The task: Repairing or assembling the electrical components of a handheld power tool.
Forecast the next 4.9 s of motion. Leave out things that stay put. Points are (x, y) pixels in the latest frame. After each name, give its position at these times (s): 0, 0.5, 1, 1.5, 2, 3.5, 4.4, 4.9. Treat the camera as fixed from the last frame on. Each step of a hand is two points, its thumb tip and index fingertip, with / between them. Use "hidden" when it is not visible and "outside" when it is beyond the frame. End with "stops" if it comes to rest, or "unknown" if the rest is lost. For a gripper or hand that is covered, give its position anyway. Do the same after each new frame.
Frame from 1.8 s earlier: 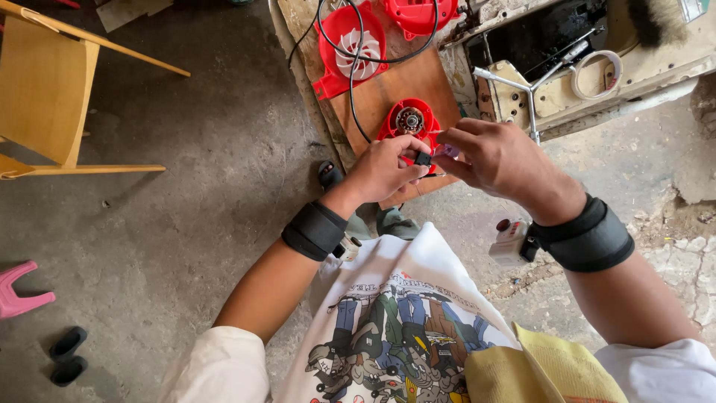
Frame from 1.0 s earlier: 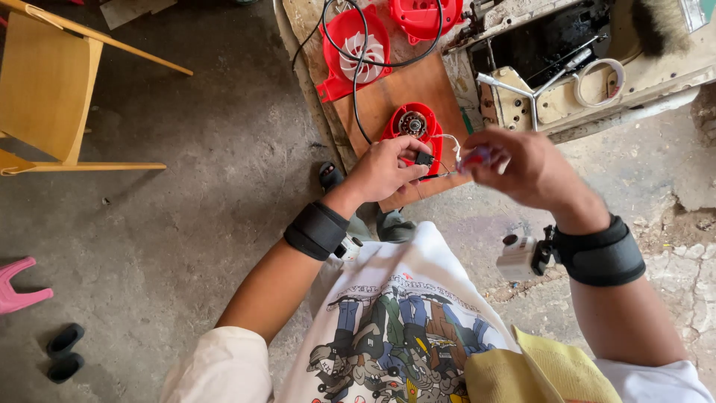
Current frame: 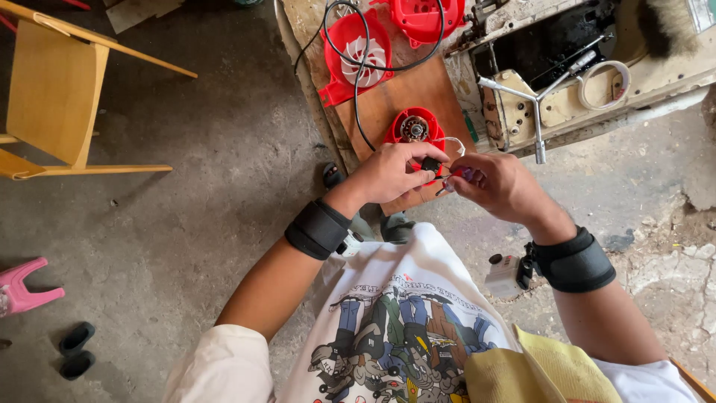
right hand: (451, 182)/(454, 173) (448, 189)/(452, 176) (454, 186)/(457, 175) (457, 173)/(455, 154) (455, 177)/(449, 155) (450, 172)/(453, 170) (448, 167)/(451, 162) (447, 162)/(450, 161)

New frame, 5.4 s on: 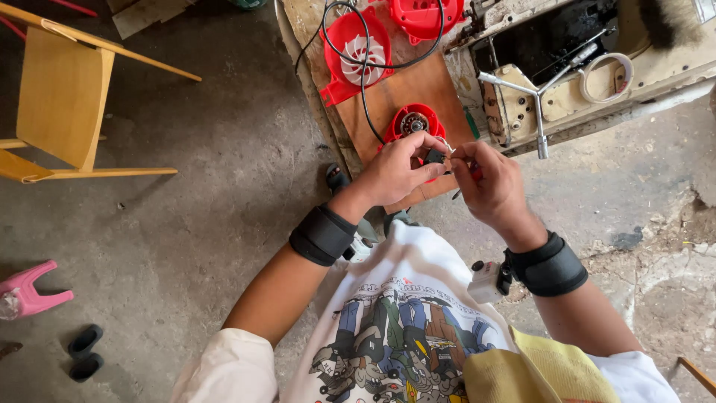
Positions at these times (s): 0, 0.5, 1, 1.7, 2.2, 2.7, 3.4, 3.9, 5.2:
screwdriver with red and clear purple handle: (472, 174) (469, 177) (467, 179) (472, 175) (471, 177) (465, 179) (457, 179) (463, 179) (463, 176)
left hand: (445, 167)/(446, 152) (447, 169)/(448, 153) (438, 157)/(439, 147) (438, 157)/(443, 146) (438, 160)/(438, 144) (441, 160)/(441, 145) (436, 150)/(435, 144) (435, 148)/(436, 144) (429, 157)/(435, 150)
right hand: (456, 160)/(461, 155) (453, 163)/(455, 161) (447, 166)/(445, 157) (449, 158)/(455, 160) (455, 160)/(456, 155) (447, 165)/(450, 159) (443, 164)/(444, 155) (443, 166)/(445, 160) (443, 163)/(449, 164)

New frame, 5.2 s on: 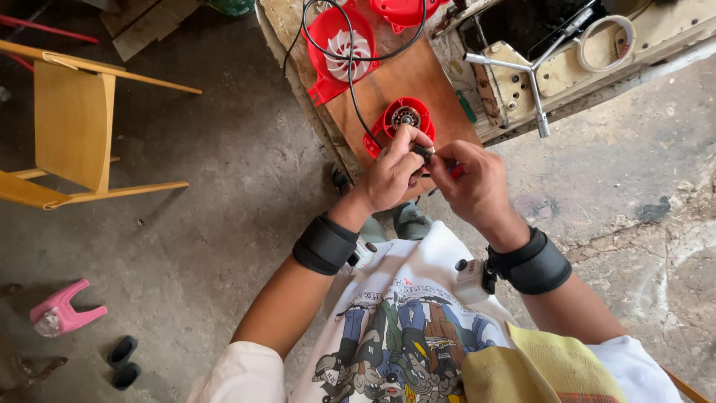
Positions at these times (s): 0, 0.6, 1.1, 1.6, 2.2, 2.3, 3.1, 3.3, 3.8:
screwdriver with red and clear purple handle: (454, 172) (461, 170) (464, 169) (466, 168) (466, 167) (467, 168) (464, 167) (464, 165) (466, 158)
right hand: (434, 160)/(440, 160) (441, 153)/(448, 158) (442, 149)/(448, 154) (443, 149)/(449, 152) (445, 149)/(451, 154) (444, 149)/(452, 154) (443, 154)/(445, 152) (442, 157)/(445, 153) (443, 146)/(445, 147)

